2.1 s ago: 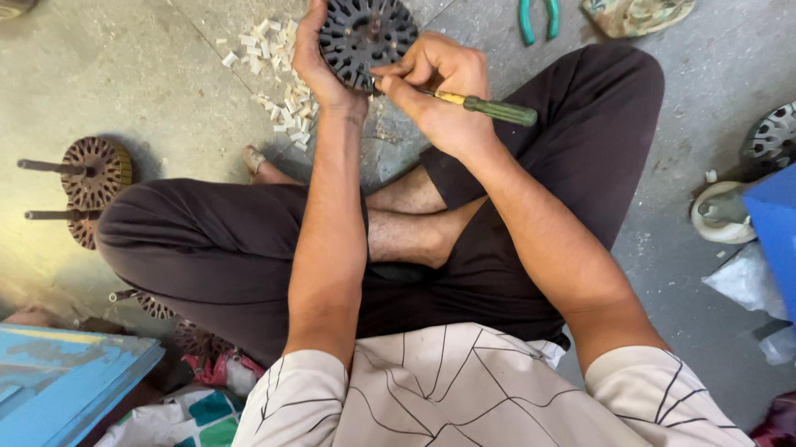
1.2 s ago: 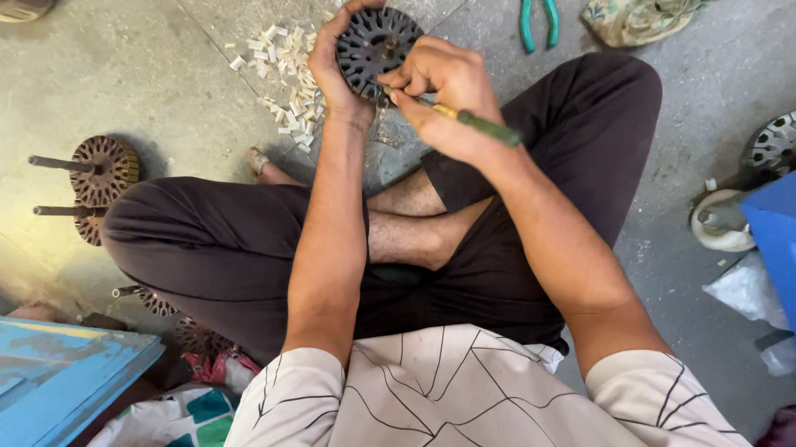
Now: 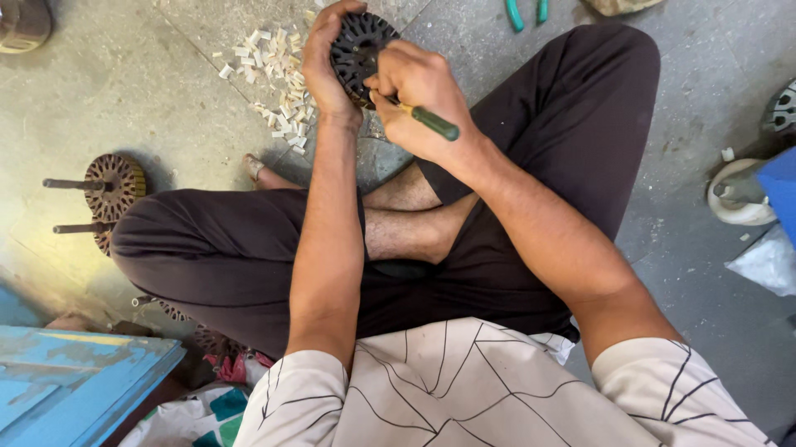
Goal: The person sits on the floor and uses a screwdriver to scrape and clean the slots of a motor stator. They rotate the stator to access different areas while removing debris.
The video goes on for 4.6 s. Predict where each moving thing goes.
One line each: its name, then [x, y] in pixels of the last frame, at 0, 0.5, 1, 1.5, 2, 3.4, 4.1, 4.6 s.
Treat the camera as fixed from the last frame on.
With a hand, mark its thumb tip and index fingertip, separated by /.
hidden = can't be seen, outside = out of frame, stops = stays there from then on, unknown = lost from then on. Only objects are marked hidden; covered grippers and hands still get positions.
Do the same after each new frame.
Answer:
green-handled screwdriver: [417, 113] [454, 97] [405, 131] [422, 116] [441, 103] outside [437, 33] [411, 54]
left hand: [330, 21]/[353, 7] [306, 21]/[326, 12] [312, 20]/[338, 8] [312, 21]/[341, 11] [297, 22]/[327, 3] [305, 17]/[336, 2] [301, 18]/[325, 5] [307, 20]/[324, 6]
right hand: [382, 92]/[397, 96] [378, 72]/[412, 83] [373, 91]/[379, 97] [368, 87]/[394, 92] [369, 70]/[396, 83] [402, 31]/[413, 12] [382, 51]/[390, 40] [362, 62]/[369, 61]

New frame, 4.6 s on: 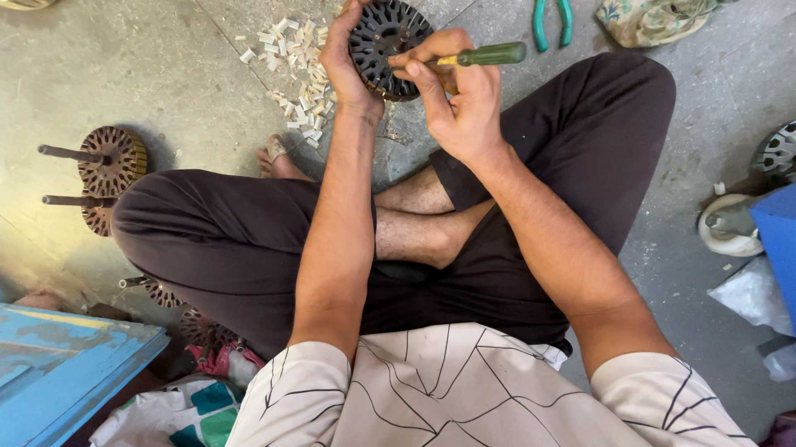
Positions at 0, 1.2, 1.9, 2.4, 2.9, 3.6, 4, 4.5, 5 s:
black slotted motor stator: [389, 48] [389, 46] [400, 57] [394, 52] [403, 58] [395, 56] [394, 52] [394, 51] [401, 56]
green-handled screwdriver: [463, 58] [468, 92] [457, 83] [471, 91] [470, 72] [443, 69] [495, 66] [475, 82] [474, 83]
left hand: [349, 13]/[366, 2] [344, 11]/[363, 6] [363, 13]/[391, 1] [354, 8]/outside [366, 12]/[399, 6] [362, 12]/[390, 4] [352, 10]/outside [350, 13]/[375, 2] [361, 15]/[389, 5]
right hand: [413, 60]/[419, 60] [414, 76]/[416, 68] [417, 77]/[419, 76] [417, 77]/[421, 71] [426, 68]/[428, 68] [406, 71]/[410, 68] [439, 60]/[444, 58] [420, 72]/[424, 66] [423, 75]/[428, 72]

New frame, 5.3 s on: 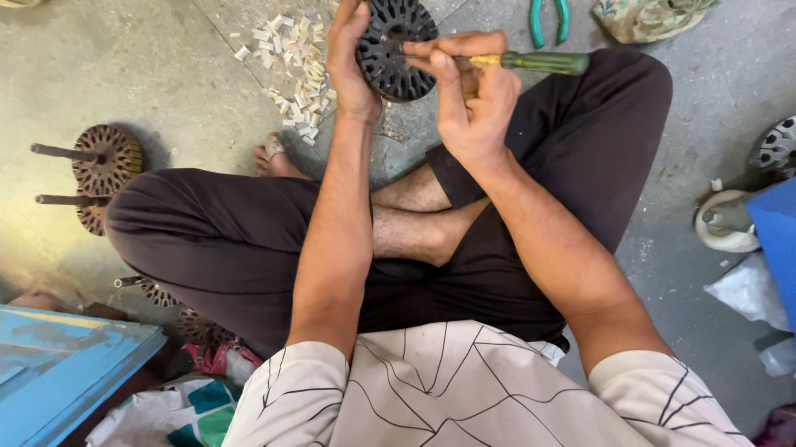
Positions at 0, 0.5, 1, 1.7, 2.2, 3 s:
green-handled screwdriver: [502, 60] [431, 78] [406, 106] [421, 131] [447, 93] [438, 108]
left hand: [359, 18]/outside [370, 7]/outside [365, 14]/[381, 6] [373, 12]/[392, 15] stops
right hand: [441, 49]/[445, 47] [401, 63]/[401, 67] [399, 85]/[390, 83] [417, 111]/[387, 106] [410, 87]/[422, 88] [399, 91]/[414, 91]

